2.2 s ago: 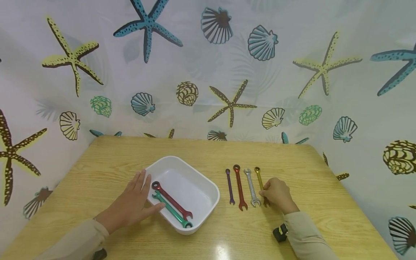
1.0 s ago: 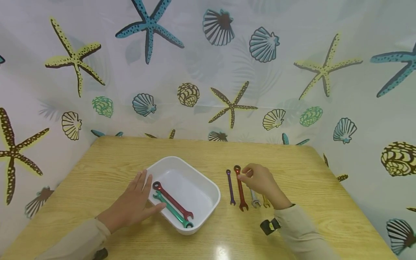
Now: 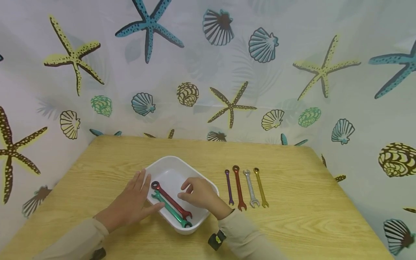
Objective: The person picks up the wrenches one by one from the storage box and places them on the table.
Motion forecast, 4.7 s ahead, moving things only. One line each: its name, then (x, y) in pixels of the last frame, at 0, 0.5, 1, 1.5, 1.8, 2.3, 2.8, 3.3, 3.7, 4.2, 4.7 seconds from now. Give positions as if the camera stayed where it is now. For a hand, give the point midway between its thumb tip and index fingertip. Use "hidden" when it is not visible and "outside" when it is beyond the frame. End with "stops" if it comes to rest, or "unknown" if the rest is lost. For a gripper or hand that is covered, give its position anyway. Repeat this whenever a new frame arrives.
red combination wrench: (172, 201) (172, 201) (172, 201) (172, 201) (172, 201) (172, 201) (172, 197) (175, 188) (204, 172) (252, 173) (272, 183)
right hand: (183, 190) (177, 198) (180, 201) (180, 201) (179, 203) (179, 202) (177, 199) (181, 191) (207, 176) (252, 176) (271, 185)

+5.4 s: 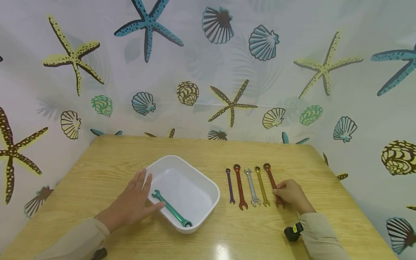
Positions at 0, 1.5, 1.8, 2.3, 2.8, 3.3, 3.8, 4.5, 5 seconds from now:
green combination wrench: (172, 209) (172, 209) (172, 209) (172, 209) (172, 209) (171, 208) (171, 208) (169, 207) (177, 194)
right hand: (273, 188) (271, 184) (252, 173) (197, 183) (176, 201) (179, 206) (178, 208) (176, 207) (181, 192)

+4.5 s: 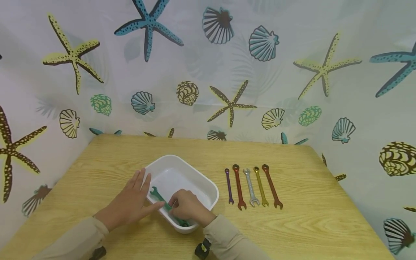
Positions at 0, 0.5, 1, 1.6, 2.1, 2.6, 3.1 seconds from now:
green combination wrench: (168, 207) (176, 194) (211, 175) (269, 176) (284, 183) stops
right hand: (175, 206) (180, 192) (212, 172) (266, 173) (281, 180) (280, 183) (281, 183)

